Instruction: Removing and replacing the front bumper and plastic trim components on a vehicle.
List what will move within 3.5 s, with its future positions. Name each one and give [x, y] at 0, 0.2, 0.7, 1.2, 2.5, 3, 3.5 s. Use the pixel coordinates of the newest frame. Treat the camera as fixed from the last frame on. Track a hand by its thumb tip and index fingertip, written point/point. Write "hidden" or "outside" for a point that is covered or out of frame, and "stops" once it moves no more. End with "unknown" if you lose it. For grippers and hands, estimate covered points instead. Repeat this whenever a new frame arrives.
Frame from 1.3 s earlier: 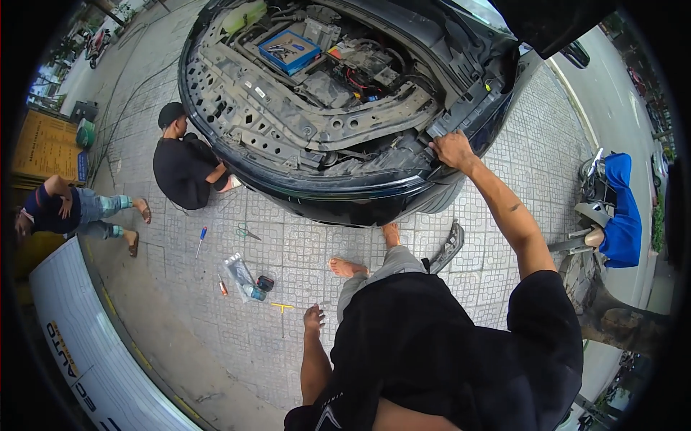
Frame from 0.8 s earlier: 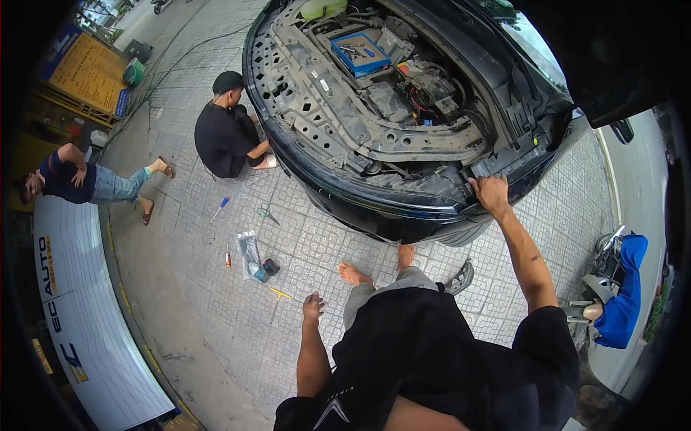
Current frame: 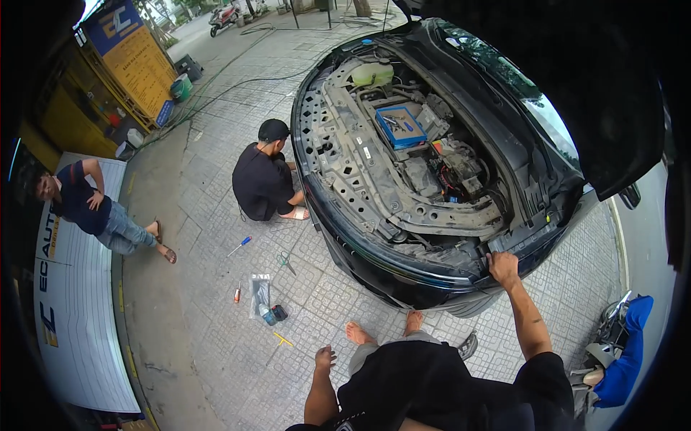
left hand: [329, 343]/[328, 347] [326, 346]/[325, 349] [320, 341]/[321, 344] [313, 352]/[314, 355] [287, 354]/[289, 357] [272, 334]/[274, 339] [316, 152]/[316, 152]
right hand: [488, 256]/[496, 261] [486, 259]/[491, 253] [487, 256]/[493, 255] [488, 256]/[493, 255] [492, 254]/[500, 257] [491, 254]/[496, 260] [494, 271]/[501, 270]

